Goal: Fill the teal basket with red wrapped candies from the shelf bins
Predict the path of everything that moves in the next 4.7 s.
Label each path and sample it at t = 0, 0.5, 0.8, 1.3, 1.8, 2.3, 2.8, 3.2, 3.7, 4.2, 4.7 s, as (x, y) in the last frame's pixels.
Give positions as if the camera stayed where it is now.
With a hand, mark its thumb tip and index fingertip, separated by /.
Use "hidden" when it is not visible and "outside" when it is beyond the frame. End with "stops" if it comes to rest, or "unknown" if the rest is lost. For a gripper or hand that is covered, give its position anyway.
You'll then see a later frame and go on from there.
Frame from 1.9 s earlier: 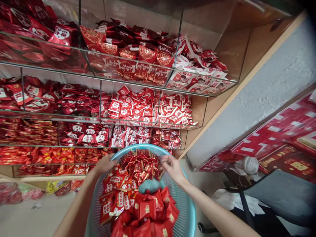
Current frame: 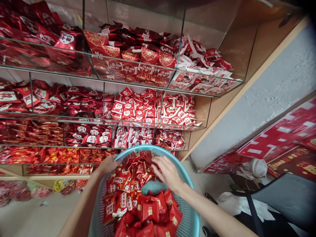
red and white wrapped candy: hidden hidden hidden hidden hidden (178, 145) (167, 179) (162, 181) (155, 187) (151, 187) (149, 187)
right hand: (155, 167)/(151, 161) (148, 170)/(144, 168) (146, 171)/(142, 167) (178, 143)/(174, 142) (178, 145)/(178, 146) (185, 143)/(184, 144) (166, 175)/(165, 177) (164, 175)/(162, 170) (164, 185)/(163, 180) (159, 188)/(159, 185) (162, 180)/(162, 179)

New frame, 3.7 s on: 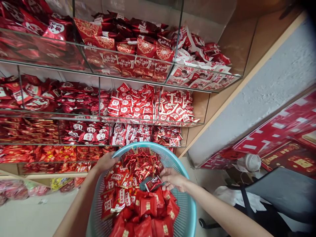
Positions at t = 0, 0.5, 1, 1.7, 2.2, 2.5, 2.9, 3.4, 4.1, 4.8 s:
teal plastic basket: (142, 196) (142, 197) (142, 194) (142, 189) (141, 192) (141, 195) (141, 194) (141, 189) (141, 188) (142, 195)
red and white wrapped candy: hidden hidden hidden (176, 140) (165, 167) (153, 184) (146, 185) (146, 185) (146, 185) hidden
red and white wrapped candy: hidden hidden hidden hidden hidden hidden hidden hidden (175, 139) (154, 180)
right hand: (162, 181)/(161, 176) (157, 183)/(157, 180) (159, 176)/(159, 175) (176, 135)/(178, 138) (172, 163)/(173, 165) (157, 180)/(161, 181) (160, 161)/(165, 164) (169, 139)/(167, 139) (174, 135)/(172, 137) (158, 173)/(160, 175)

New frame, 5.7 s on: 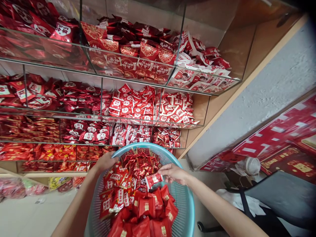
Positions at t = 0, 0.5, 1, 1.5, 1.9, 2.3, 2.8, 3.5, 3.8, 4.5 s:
teal plastic basket: (141, 196) (140, 195) (140, 195) (141, 193) (141, 188) (141, 189) (141, 189) (140, 194) stops
red and white wrapped candy: hidden hidden hidden hidden hidden hidden (177, 143) (161, 177) (158, 179) (159, 180)
right hand: (158, 173)/(159, 174) (165, 175)/(167, 177) (161, 176)/(163, 179) (172, 141)/(176, 140) (170, 143)/(176, 137) (177, 142)/(177, 140) (185, 142)/(183, 143) (162, 174)/(168, 178) (160, 175)/(165, 179) (167, 174)/(166, 181)

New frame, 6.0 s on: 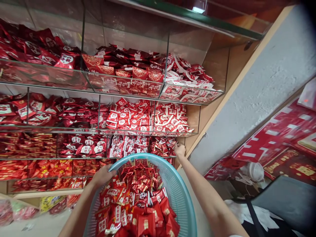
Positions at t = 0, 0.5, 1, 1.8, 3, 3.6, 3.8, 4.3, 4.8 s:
teal plastic basket: (141, 201) (139, 206) (139, 210) (139, 212) (139, 207) (139, 203) (139, 204) (139, 208) (139, 209)
red and white wrapped candy: (172, 146) (175, 148) (162, 182) (155, 196) (154, 196) (154, 196) (154, 196) hidden hidden
red and white wrapped candy: hidden hidden hidden hidden hidden (166, 146) (168, 148) (163, 172) (167, 180)
right hand: (175, 144)/(174, 147) (180, 146)/(179, 149) (166, 177)/(170, 181) (160, 187)/(161, 190) (167, 148)/(169, 146) (165, 146)/(168, 140) (170, 145)/(172, 140) (167, 170)/(166, 161) (168, 183)/(168, 180)

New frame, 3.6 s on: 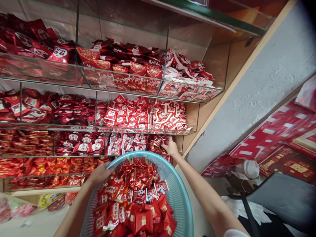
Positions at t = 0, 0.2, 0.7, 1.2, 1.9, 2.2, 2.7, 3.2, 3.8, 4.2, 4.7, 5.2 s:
red and white wrapped candy: (164, 144) (167, 146) (161, 170) (165, 178) (158, 187) (158, 187) hidden hidden hidden hidden hidden hidden
red and white wrapped candy: hidden hidden hidden hidden hidden hidden hidden (161, 144) (163, 174) (162, 185) stops
right hand: (163, 144)/(167, 138) (169, 143)/(171, 139) (165, 167)/(164, 159) (166, 181)/(166, 177) (168, 189)/(161, 192) (164, 184)/(159, 183) (160, 143)/(163, 146) (158, 143)/(161, 146) (167, 179)/(166, 169) (169, 188)/(164, 177) (169, 147)/(171, 148) (170, 149)/(171, 149)

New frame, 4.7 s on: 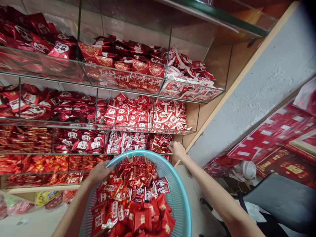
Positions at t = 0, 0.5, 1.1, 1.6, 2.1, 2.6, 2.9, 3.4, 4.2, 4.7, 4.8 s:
teal plastic basket: (136, 199) (136, 199) (135, 204) (136, 205) (136, 206) (136, 206) (135, 204) (135, 202) (135, 205) (136, 203) (135, 201)
red and white wrapped candy: hidden (170, 148) (165, 157) (164, 186) (158, 186) (162, 185) (162, 185) (162, 185) hidden hidden hidden
red and white wrapped candy: hidden hidden hidden hidden hidden hidden hidden (170, 148) (165, 165) (159, 185) hidden
right hand: (168, 146)/(171, 147) (169, 148)/(170, 149) (173, 157)/(173, 161) (161, 185)/(164, 189) (159, 186)/(162, 188) (159, 162)/(163, 168) (174, 148)/(173, 148) (169, 141)/(169, 145) (171, 161)/(169, 163) (163, 182)/(162, 186) (159, 175)/(158, 176)

